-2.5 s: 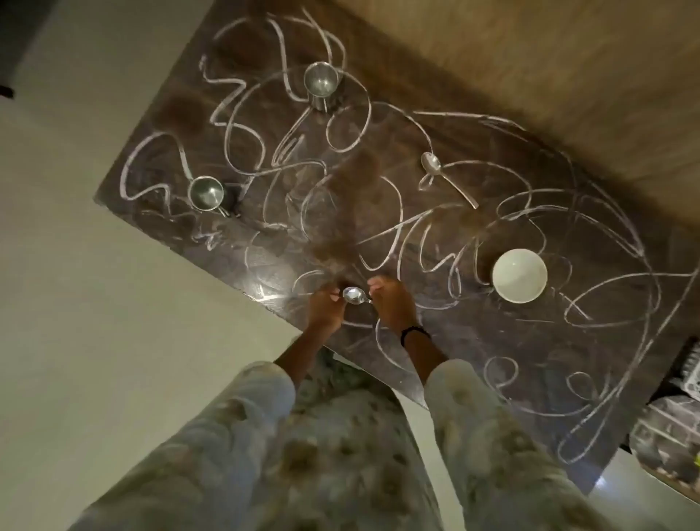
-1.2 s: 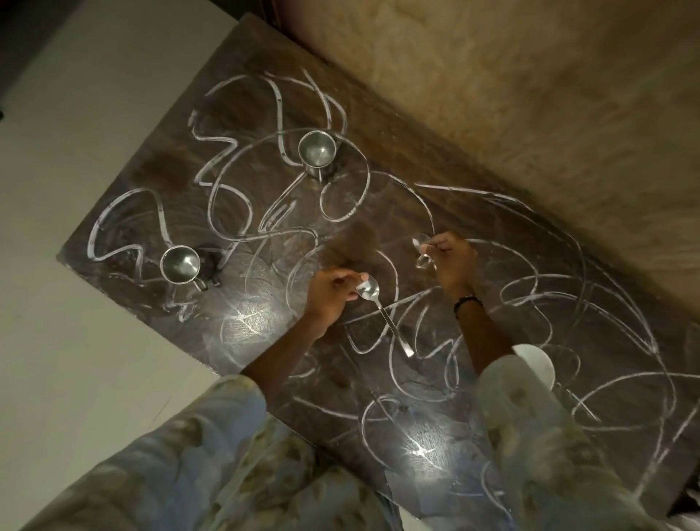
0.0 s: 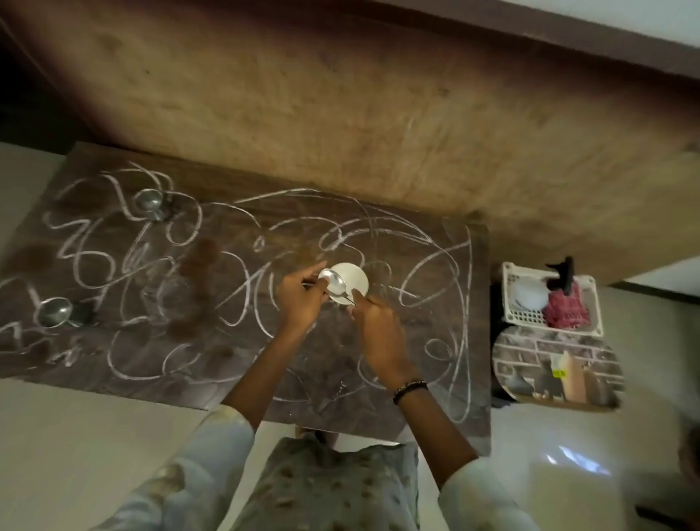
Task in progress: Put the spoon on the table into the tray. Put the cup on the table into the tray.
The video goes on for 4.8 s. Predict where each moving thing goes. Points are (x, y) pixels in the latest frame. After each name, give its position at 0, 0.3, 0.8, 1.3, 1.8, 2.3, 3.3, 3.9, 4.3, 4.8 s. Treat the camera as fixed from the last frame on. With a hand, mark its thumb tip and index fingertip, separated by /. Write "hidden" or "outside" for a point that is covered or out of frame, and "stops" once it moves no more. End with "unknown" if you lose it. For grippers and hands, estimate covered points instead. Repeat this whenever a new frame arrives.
steel spoon: (339, 289) (416, 329) (517, 365) (524, 352) (525, 347) (536, 347) stops
steel spoon: (339, 289) (419, 329) (522, 365) (526, 351) (527, 347) (536, 347) stops
small steel cup: (56, 313) (56, 313) (56, 313) (56, 313) (56, 313) (56, 313) (56, 313) (61, 314) (107, 301) (256, 292)
small steel cup: (151, 204) (151, 204) (151, 204) (151, 204) (151, 204) (151, 204) (151, 204) (153, 204) (179, 237) (294, 252)
left hand: (326, 280)/(326, 266) (402, 319)/(404, 312) (502, 362)/(501, 362) (511, 353)/(508, 359) (520, 353)/(518, 345) (449, 344)/(450, 337) (92, 325)/(88, 321) (75, 320)/(85, 323) (122, 311)/(127, 309) (264, 309)/(272, 311)
right hand: (354, 308)/(352, 289) (438, 355)/(431, 337) (557, 399)/(542, 373) (548, 362)/(539, 354) (553, 362)/(543, 350) (498, 328)/(491, 322) (170, 235)/(173, 235) (156, 222)/(155, 223) (188, 242)/(184, 241) (307, 265)/(304, 267)

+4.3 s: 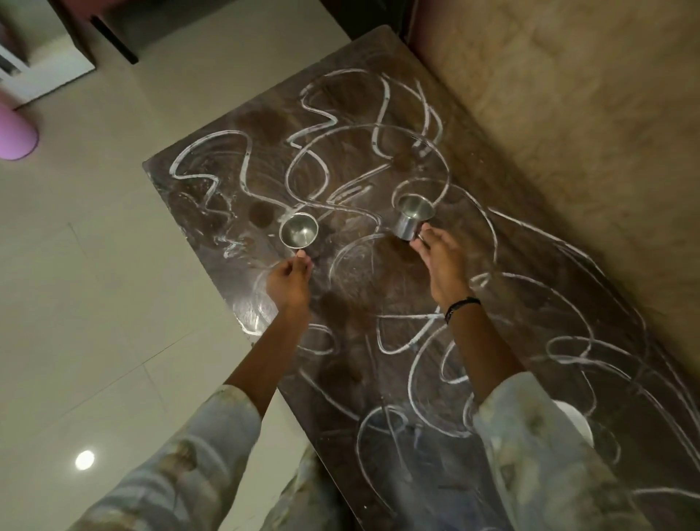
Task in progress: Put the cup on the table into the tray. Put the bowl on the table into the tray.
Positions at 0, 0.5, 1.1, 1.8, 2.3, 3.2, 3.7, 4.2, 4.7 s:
small steel cup: (299, 231) (448, 356) outside outside outside outside stops
small steel cup: (412, 215) (565, 385) outside outside outside outside stops
white bowl: (573, 424) (573, 424) (573, 424) (573, 424) (573, 424) (573, 424) (573, 424) (559, 445) outside
left hand: (304, 254)/(311, 261) (457, 410)/(465, 424) outside outside outside outside (534, 489)/(525, 478) (538, 454)/(531, 426) outside
right hand: (420, 231)/(420, 230) (579, 431)/(571, 428) outside outside outside outside outside (567, 471)/(557, 462) outside

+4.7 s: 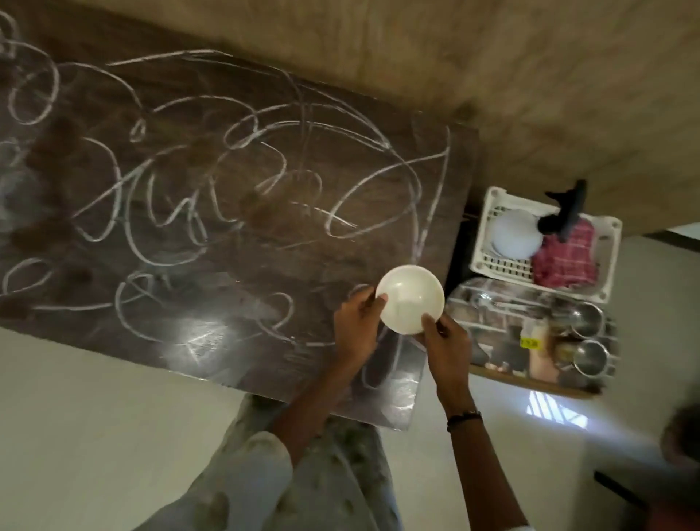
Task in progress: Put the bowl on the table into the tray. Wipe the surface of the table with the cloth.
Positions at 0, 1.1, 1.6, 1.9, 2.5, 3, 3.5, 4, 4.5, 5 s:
white bowl: (409, 299) (506, 345) stops
white spray bottle with black nozzle: (525, 231) (525, 231) (534, 227) (530, 232) (483, 293) (322, 466) (316, 488) (308, 496) (286, 481) (290, 470)
red checked cloth: (565, 257) (565, 257) (563, 252) (565, 251) (581, 277) (456, 399) (443, 455) (455, 455) (378, 385) (385, 385)
left hand: (384, 294)/(382, 289) (495, 315)/(479, 303) (556, 243)/(533, 196) (551, 235)/(544, 195) (519, 282)/(518, 247) (367, 443)/(367, 424) (358, 462)/(356, 461) (347, 462)/(346, 454) (324, 440)/(320, 436) (330, 428)/(328, 423)
right hand: (424, 314)/(421, 314) (591, 306)/(583, 302) (571, 254)/(578, 256) (569, 254)/(574, 249) (585, 276)/(583, 262) (450, 399)/(454, 377) (435, 456)/(443, 436) (445, 459)/(454, 442) (336, 416)/(362, 370) (356, 406)/(370, 372)

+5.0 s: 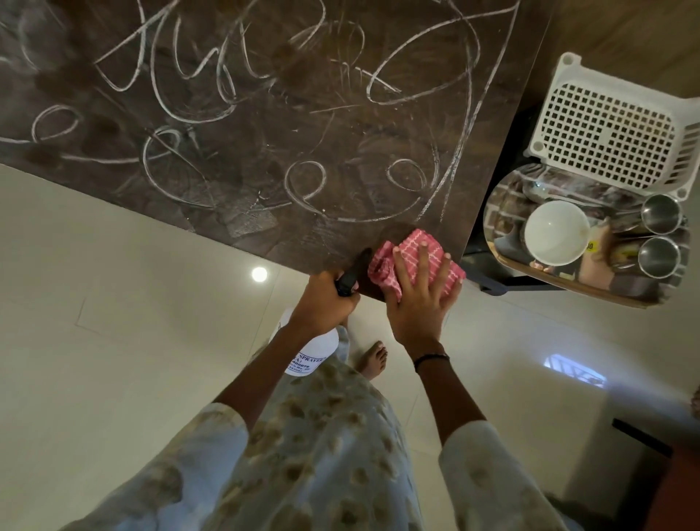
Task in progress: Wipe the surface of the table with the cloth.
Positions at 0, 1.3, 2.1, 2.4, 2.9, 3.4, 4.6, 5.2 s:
white spray bottle with black nozzle: (313, 334) (363, 272) (353, 234) (352, 227) (385, 188) (398, 159) (386, 90) (421, 66)
red checked cloth: (416, 266) (452, 262) (430, 207) (452, 143) (471, 141) (461, 170) (463, 93) (506, 70)
left hand: (356, 293)/(355, 289) (422, 249)/(418, 253) (403, 199)/(395, 202) (399, 188)/(398, 185) (440, 158)/(433, 161) (458, 139)/(450, 140) (445, 61)/(443, 63) (488, 42)/(480, 47)
right hand: (384, 283)/(401, 252) (415, 284)/(427, 249) (405, 234)/(405, 205) (416, 164)/(427, 137) (439, 171)/(444, 146) (430, 193)/(430, 169) (436, 123)/(435, 92) (472, 100)/(477, 73)

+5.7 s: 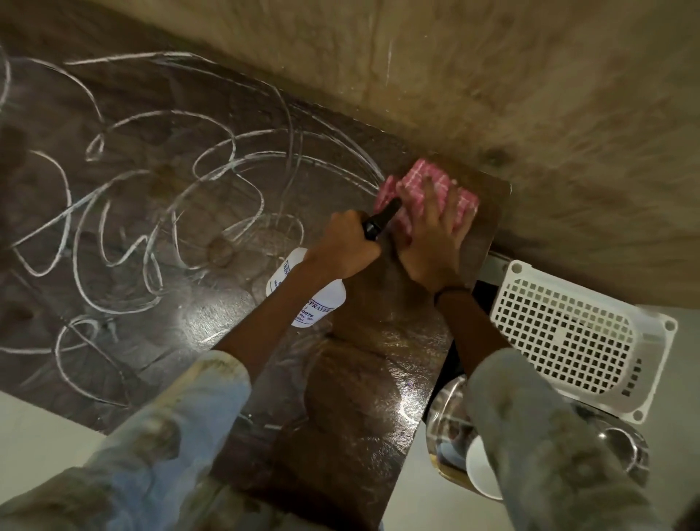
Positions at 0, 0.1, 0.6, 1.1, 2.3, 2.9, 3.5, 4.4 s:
white spray bottle with black nozzle: (313, 282) (308, 279) (277, 273) (267, 254) (203, 324) (197, 351) (171, 387) (152, 450)
red checked cloth: (429, 199) (420, 235) (415, 197) (431, 191) (377, 212) (333, 227) (310, 247) (311, 301)
left hand: (374, 243)/(372, 243) (374, 241)/(367, 242) (335, 234)/(335, 238) (323, 217)/(324, 214) (270, 303)/(273, 299) (254, 314)/(255, 308) (229, 353)/(235, 347) (215, 416)/(218, 412)
right hand: (392, 223)/(403, 189) (390, 261)/(397, 228) (384, 221)/(394, 188) (395, 207)/(413, 177) (344, 232)/(361, 200) (301, 251)/(314, 218) (278, 272)/(291, 238) (277, 324)/(292, 288)

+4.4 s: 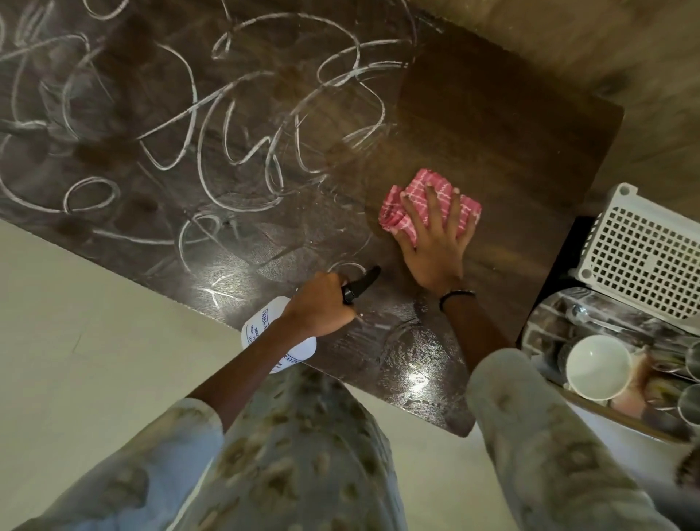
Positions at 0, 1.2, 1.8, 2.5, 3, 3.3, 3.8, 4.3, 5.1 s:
white spray bottle with black nozzle: (287, 330) (266, 428) (227, 418) (179, 410) (157, 399) (139, 376) (133, 341) (197, 288) (201, 257)
red checked cloth: (430, 208) (431, 287) (344, 349) (356, 343) (340, 304) (274, 315) (260, 281) (344, 262) (324, 234)
left hand: (344, 304)/(344, 302) (343, 401)/(334, 390) (294, 384)/(301, 369) (247, 375)/(241, 379) (221, 363)/(212, 368) (212, 337)/(201, 341) (208, 309)/(195, 308) (267, 260)/(285, 252) (267, 223)/(262, 224)
right hand: (395, 228)/(407, 197) (398, 307)/(412, 274) (317, 378)/(317, 343) (330, 370)/(336, 332) (308, 326)/(320, 292) (247, 347)/(249, 314) (228, 309)/(232, 280) (319, 285)/(325, 252) (306, 262)/(299, 230)

